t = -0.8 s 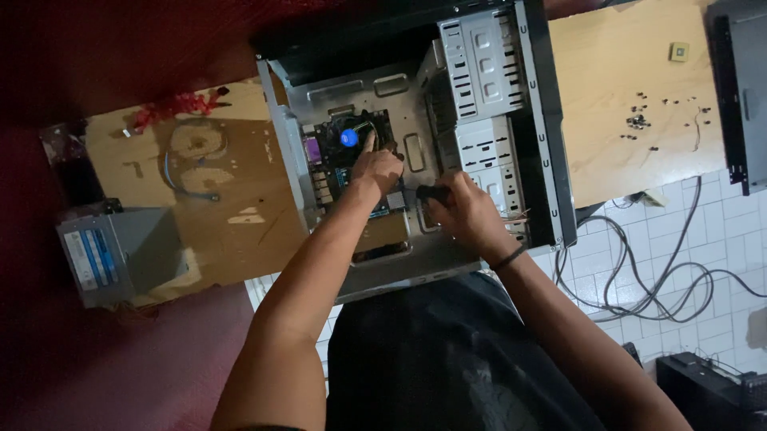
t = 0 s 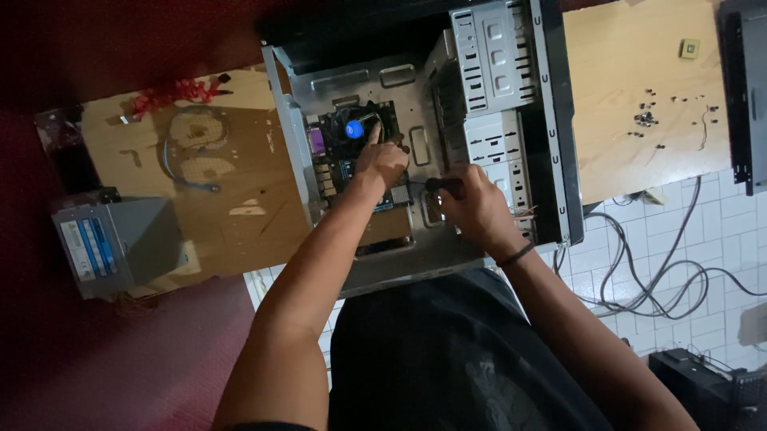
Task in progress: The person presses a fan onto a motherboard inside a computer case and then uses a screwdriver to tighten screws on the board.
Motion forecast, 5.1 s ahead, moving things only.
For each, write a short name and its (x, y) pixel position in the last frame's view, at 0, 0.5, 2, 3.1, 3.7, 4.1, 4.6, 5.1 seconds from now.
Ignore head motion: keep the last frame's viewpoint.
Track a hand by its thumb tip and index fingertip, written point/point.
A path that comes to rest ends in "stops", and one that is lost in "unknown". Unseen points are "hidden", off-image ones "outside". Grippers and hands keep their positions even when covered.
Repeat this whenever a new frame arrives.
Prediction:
black-handled screwdriver: (436, 184) (410, 183) (420, 185) (421, 73) (404, 74) (395, 87) (392, 76) (397, 68)
left hand: (394, 167)/(393, 171) (401, 167)/(399, 170) (394, 170)/(393, 176) (397, 148)/(377, 119) (393, 148)/(378, 128) (396, 150)/(380, 123) (391, 149)/(381, 115) (393, 150)/(381, 127)
right hand: (441, 194)/(448, 178) (412, 197)/(416, 189) (421, 198)/(431, 174) (420, 78)/(425, 54) (403, 77)/(406, 56) (396, 102)/(397, 79) (382, 86)/(388, 67) (399, 69)/(403, 42)

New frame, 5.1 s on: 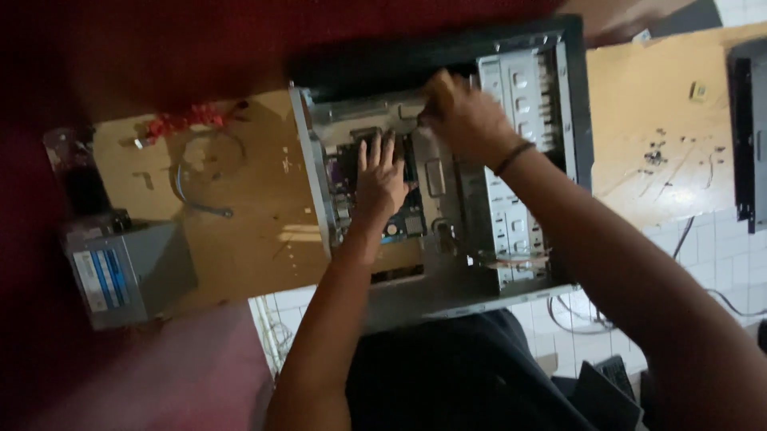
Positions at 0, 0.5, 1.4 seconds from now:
black-handled screwdriver: (425, 119) (422, 119) (410, 131)
right hand: (427, 120)/(432, 94) (421, 128)/(425, 93) (397, 133)/(424, 99)

